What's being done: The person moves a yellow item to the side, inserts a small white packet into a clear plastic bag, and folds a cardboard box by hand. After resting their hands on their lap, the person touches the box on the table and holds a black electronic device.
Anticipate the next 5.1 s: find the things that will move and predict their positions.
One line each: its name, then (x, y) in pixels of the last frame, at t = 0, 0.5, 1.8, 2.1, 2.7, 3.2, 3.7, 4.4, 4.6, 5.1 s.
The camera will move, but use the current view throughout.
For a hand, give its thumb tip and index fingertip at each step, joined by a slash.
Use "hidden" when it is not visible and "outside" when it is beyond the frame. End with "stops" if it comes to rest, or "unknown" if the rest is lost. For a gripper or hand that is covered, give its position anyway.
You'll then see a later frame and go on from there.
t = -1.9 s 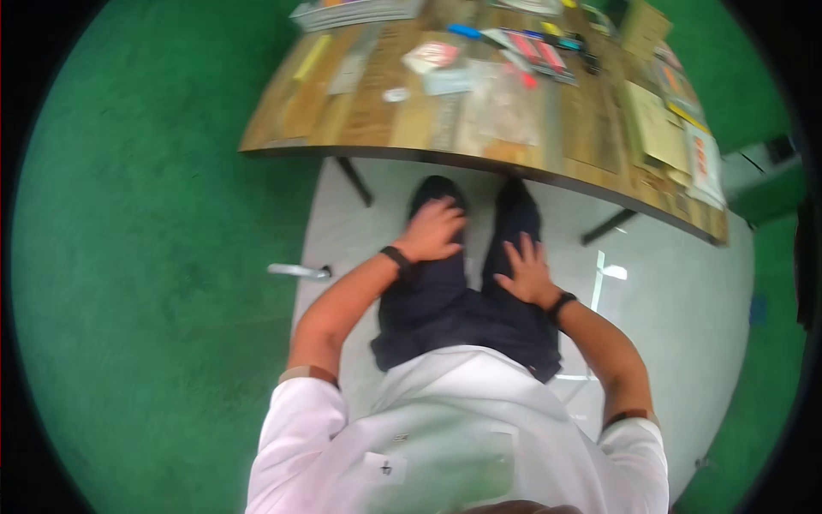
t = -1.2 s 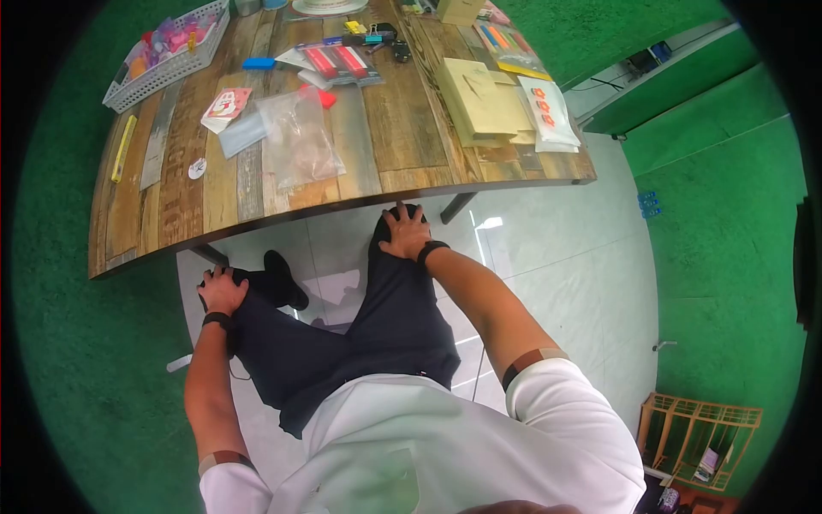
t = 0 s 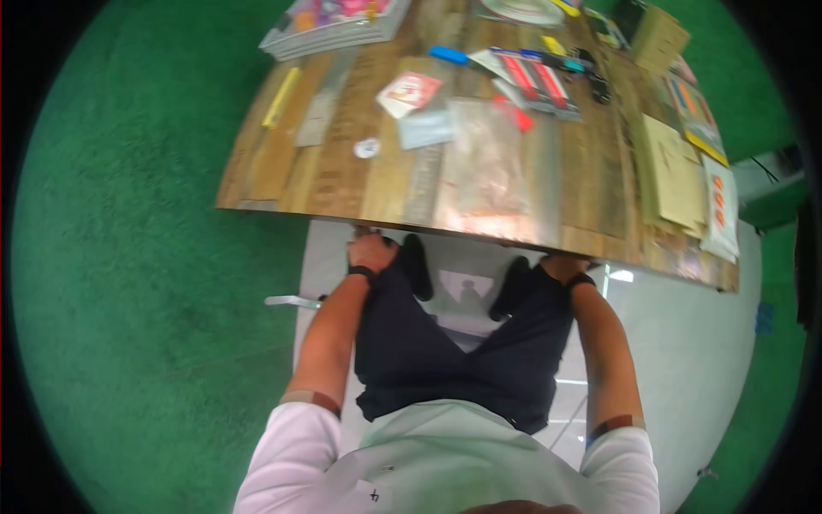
right hand: (542, 255)/(550, 239) (537, 247)/(541, 232) (549, 353)/(552, 351) (558, 361)/(546, 364) (553, 373)/(544, 378) (551, 387)/(549, 382) (539, 421)/(555, 384) (533, 422)/(546, 373) stops

